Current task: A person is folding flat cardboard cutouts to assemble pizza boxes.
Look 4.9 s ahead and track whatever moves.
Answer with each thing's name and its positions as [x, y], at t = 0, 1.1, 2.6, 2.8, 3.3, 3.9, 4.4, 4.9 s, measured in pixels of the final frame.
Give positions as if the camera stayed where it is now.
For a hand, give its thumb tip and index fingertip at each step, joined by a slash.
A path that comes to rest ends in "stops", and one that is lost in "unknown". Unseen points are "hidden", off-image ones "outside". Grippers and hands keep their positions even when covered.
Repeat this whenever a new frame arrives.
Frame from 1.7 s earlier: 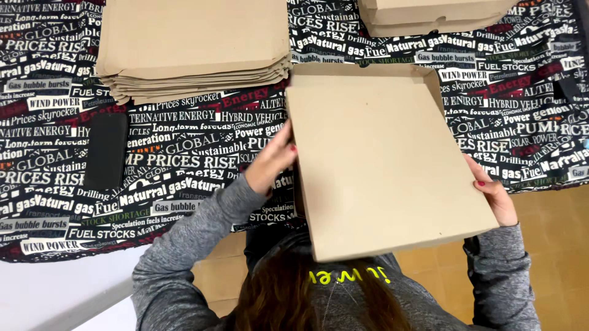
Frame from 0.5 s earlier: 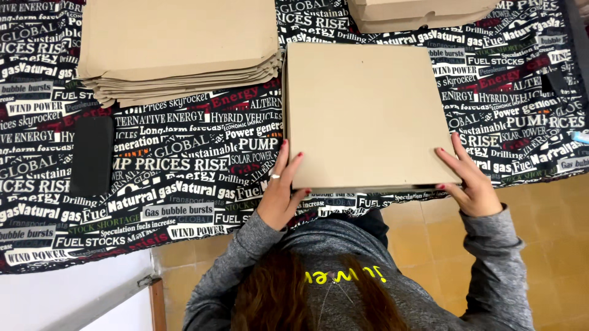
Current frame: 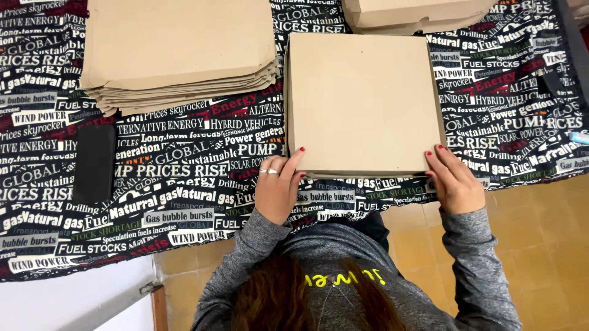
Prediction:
brown cardboard pizza box with lid: [364, 103] [352, 105] [360, 99] [360, 102] [391, 105] [519, 49] outside outside
left hand: [300, 170]/[301, 149] [298, 179]/[288, 164] [325, 183]/[285, 144] [312, 175]/[286, 147] [349, 215]/[351, 186] [303, 201]/[291, 173] [309, 202]/[302, 175] [313, 201]/[309, 176]
right hand: [432, 169]/[432, 151] [320, 170]/[312, 157] [421, 153]/[442, 127] [422, 158]/[446, 134] [413, 163]/[410, 153] [551, 102]/[575, 70] [428, 16]/outside outside

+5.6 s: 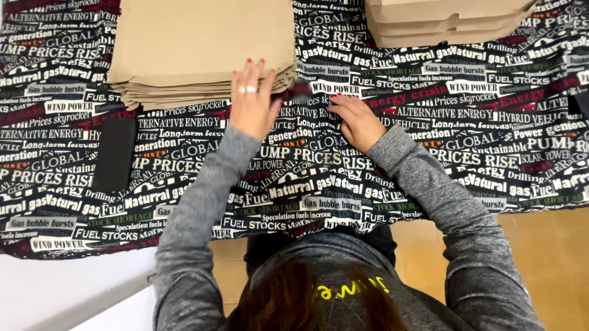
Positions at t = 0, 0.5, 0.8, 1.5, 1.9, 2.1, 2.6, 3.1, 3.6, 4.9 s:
brown foldable cardboard box cutout: [205, 35] [205, 35] [196, 44] [199, 34] [265, 90] [294, 140] [330, 167] [335, 172] [325, 180] [316, 163]
left hand: [280, 102]/[276, 74] [277, 78]/[279, 70] [273, 67]/[273, 67] [262, 62]/[268, 59] [335, 146]/[345, 140] [371, 225]/[383, 218] [249, 104]/[224, 72] [251, 104]/[256, 99] [256, 104]/[260, 100] [238, 101]/[240, 95]
right hand: [344, 120]/[327, 108] [348, 120]/[331, 108] [349, 119]/[331, 107] [348, 119]/[330, 107] [392, 75]/[378, 61] [376, 90]/[386, 61] [397, 89]/[397, 75] [405, 75]/[383, 76] [384, 95]/[380, 90] [372, 70]/[370, 62]

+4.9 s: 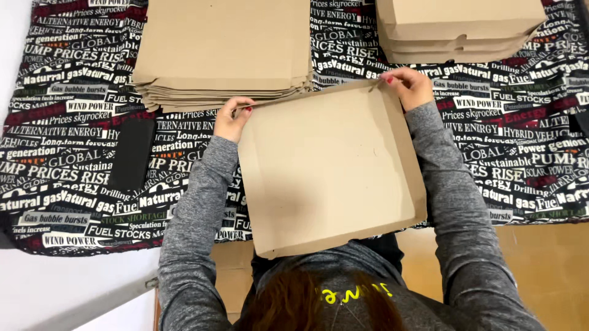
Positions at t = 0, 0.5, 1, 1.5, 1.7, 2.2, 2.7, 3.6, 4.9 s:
brown foldable cardboard box cutout: [329, 167] [325, 174] [325, 176] [336, 145] [333, 168] [327, 174] [324, 180] [321, 166] [316, 172]
left hand: [251, 107]/[254, 101] [253, 106]/[256, 102] [256, 106]/[258, 102] [242, 129]/[255, 95] [246, 127]/[250, 94] [256, 110]/[258, 100] [256, 110]/[261, 104] [248, 121]/[247, 98] [244, 103]/[252, 98]
right hand: [382, 82]/[380, 74] [387, 86]/[386, 80] [380, 96]/[376, 89] [434, 128]/[431, 125] [433, 176]/[430, 176] [387, 98]/[383, 87] [381, 100]/[375, 93] [415, 172]/[419, 173] [386, 97]/[380, 90]

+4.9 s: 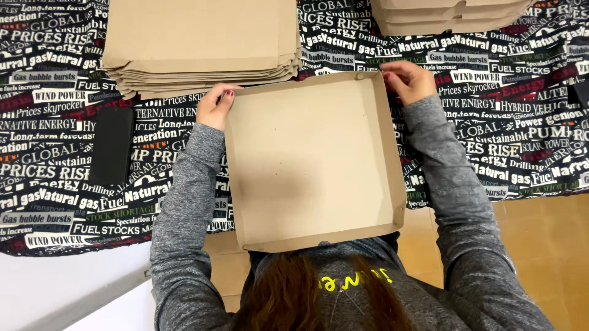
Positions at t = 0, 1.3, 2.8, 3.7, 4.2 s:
brown foldable cardboard box cutout: [313, 161] [363, 62] [326, 90] [325, 85] [338, 101]
left hand: [232, 89]/[241, 84] [221, 81]/[228, 67] [232, 100]/[217, 70] [197, 81]/[198, 56] [226, 86]/[229, 63]
right hand: [384, 78]/[377, 70] [454, 110]/[470, 86] [437, 101]/[437, 90] [425, 131]/[432, 103] [434, 106]/[460, 69]

